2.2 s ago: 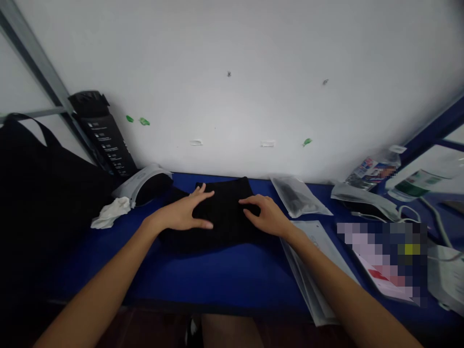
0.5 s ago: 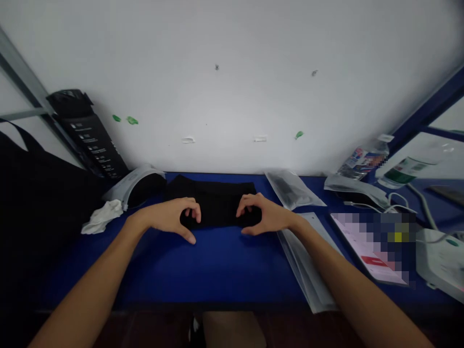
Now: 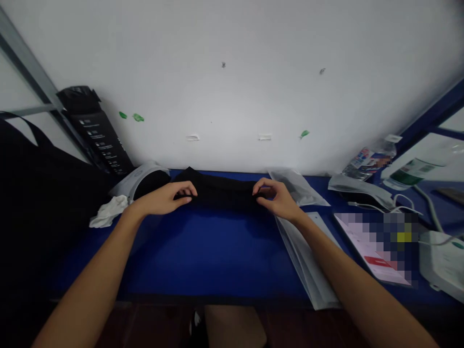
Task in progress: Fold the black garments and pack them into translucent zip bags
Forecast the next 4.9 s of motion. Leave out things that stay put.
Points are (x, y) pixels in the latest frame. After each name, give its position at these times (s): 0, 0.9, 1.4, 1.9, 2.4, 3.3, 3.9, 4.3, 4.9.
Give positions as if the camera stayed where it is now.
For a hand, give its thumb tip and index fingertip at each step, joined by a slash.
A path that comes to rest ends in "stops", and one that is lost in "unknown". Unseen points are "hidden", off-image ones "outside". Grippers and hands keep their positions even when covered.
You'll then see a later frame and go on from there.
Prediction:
black garment: (221, 192) (219, 200) (230, 202) (226, 201) (220, 201) (233, 240) (230, 246) (224, 243) (208, 287)
translucent zip bag with round logo: (312, 257) (312, 257) (312, 257) (312, 257) (312, 257) (287, 244) (235, 190) (225, 190) (222, 188)
left hand: (192, 201)/(196, 197) (192, 198)/(184, 197) (220, 206)/(228, 198) (214, 196)/(204, 190) (205, 190)/(200, 176) (222, 224)/(241, 233) (225, 200)/(227, 201) (206, 196)/(213, 183) (204, 196)/(210, 183)
right hand: (258, 198)/(257, 194) (248, 201)/(235, 193) (240, 206)/(226, 203) (237, 210)/(225, 204) (241, 212)/(232, 215) (262, 210)/(266, 215) (241, 200)/(233, 206) (228, 251)/(214, 224) (230, 319)/(184, 278)

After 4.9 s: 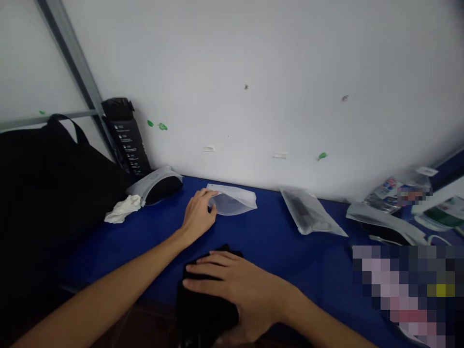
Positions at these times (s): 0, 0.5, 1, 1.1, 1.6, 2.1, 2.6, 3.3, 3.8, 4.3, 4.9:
black garment: (207, 302) (219, 236) (234, 218) (232, 211) (233, 212) (233, 214) (234, 208) (243, 210) hidden hidden hidden
translucent zip bag with round logo: (232, 200) (247, 205) (238, 200) (236, 199) (233, 195) (232, 201) (235, 199) (241, 201) (238, 201) (241, 202) (235, 201)
left hand: (212, 205)/(220, 193) (227, 215)/(234, 206) (219, 214)/(235, 204) (219, 213)/(236, 204) (217, 211)/(235, 201) (216, 211)/(229, 212) (215, 199)/(213, 190) (229, 207)/(226, 208) (230, 214)/(232, 205) (223, 217)/(225, 207) (221, 211)/(215, 201)
right hand: (225, 343)/(184, 287) (241, 243)/(216, 220) (246, 227)/(237, 205) (237, 217)/(236, 204) (230, 201)/(227, 199) (245, 214)/(236, 201) (252, 211)/(248, 199) (259, 207)/(255, 204) (244, 214)/(241, 209) (228, 224)/(226, 221) (242, 215)/(245, 222)

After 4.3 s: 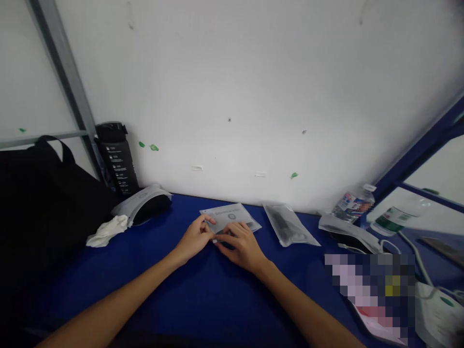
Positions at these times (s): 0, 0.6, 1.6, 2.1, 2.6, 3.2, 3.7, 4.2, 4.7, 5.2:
translucent zip bag with round logo: (229, 218) (224, 218) (233, 226) (263, 213) (282, 218) (284, 214) (285, 210) (305, 226) (293, 227) (293, 227)
translucent zip bag with white label: (289, 225) (289, 225) (289, 225) (289, 225) (289, 225) (289, 225) (303, 226) (279, 226) (235, 217) (218, 225)
left hand: (213, 234)/(214, 224) (211, 228)/(205, 219) (211, 224)/(213, 221) (210, 221)/(212, 219) (211, 225)/(213, 220) (261, 230)/(260, 228) (272, 220)/(268, 224) (240, 226)/(235, 235) (216, 239)/(217, 228) (225, 234)/(224, 233)
right hand: (218, 241)/(215, 239) (231, 231)/(233, 238) (231, 248)/(230, 217) (264, 219)/(268, 205) (270, 222)/(288, 209) (274, 215)/(287, 209) (280, 211)/(289, 207) (264, 215)/(265, 210) (250, 241)/(238, 217) (244, 233)/(236, 232)

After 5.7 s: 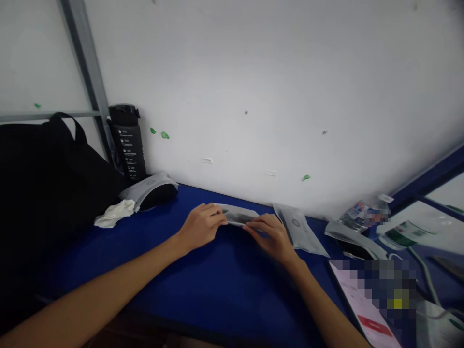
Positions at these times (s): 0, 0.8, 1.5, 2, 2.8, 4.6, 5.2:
translucent zip bag with white label: (236, 217) (239, 213) (249, 225) (240, 225) (245, 220) (286, 281) (303, 288)
black garment with small white logo: hidden hidden hidden hidden (242, 244) (230, 234) (232, 233)
left hand: (224, 218)/(225, 223) (224, 220)/(227, 223) (234, 239)/(235, 239) (229, 232)/(234, 233) (238, 249)/(248, 234) (219, 211)/(207, 216) (222, 213)/(210, 218)
right hand: (249, 226)/(247, 225) (250, 224)/(246, 225) (230, 240)/(225, 239) (234, 239)/(232, 232) (248, 231)/(241, 225) (272, 282)/(277, 253) (297, 271)/(285, 255)

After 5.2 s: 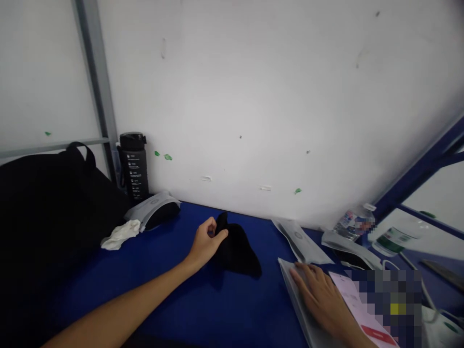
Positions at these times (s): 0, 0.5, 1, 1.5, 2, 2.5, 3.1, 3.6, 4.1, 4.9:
translucent zip bag with white label: (308, 302) (304, 296) (317, 289) stops
black garment with small white logo: (236, 248) (236, 249) (237, 247) (231, 247) (228, 245) (235, 257) (234, 252) (233, 262) (232, 272) (232, 276)
left hand: (226, 229)/(215, 234) (227, 230)/(216, 235) (235, 231)/(224, 236) (218, 228)/(222, 219) (201, 227)/(209, 230) (229, 262)/(217, 272) (228, 247)/(228, 230) (223, 238)/(221, 228) (220, 238)/(220, 228) (226, 238)/(224, 233)
right hand: (301, 285)/(288, 268) (289, 259)/(290, 251) (235, 252)/(235, 230) (252, 252)/(241, 243) (256, 242)/(249, 239) (252, 236)/(255, 256) (249, 243)/(247, 235) (254, 241)/(248, 227) (253, 244)/(247, 228) (256, 239)/(250, 229)

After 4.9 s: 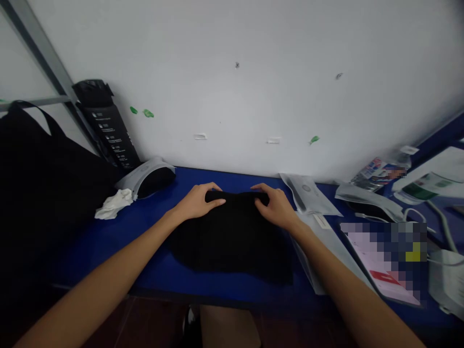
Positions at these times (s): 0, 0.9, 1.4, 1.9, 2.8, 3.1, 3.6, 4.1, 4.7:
black garment with small white logo: (232, 234) (229, 222) (231, 227) (229, 225) (230, 216) (232, 216) (232, 210) (232, 206) (234, 201)
left hand: (223, 200)/(222, 195) (213, 189)/(216, 187) (217, 210)/(220, 209) (217, 200)/(220, 201) (215, 196)/(220, 194) (214, 191)/(222, 191) (219, 196)/(224, 198) (219, 239)/(230, 220) (218, 200)/(222, 195)
right hand: (258, 198)/(250, 189) (271, 192)/(264, 189) (280, 203)/(263, 204) (246, 206)/(236, 192) (250, 199)/(242, 195) (257, 197)/(248, 197) (257, 204)/(250, 199) (245, 245)/(245, 232) (264, 205)/(250, 195)

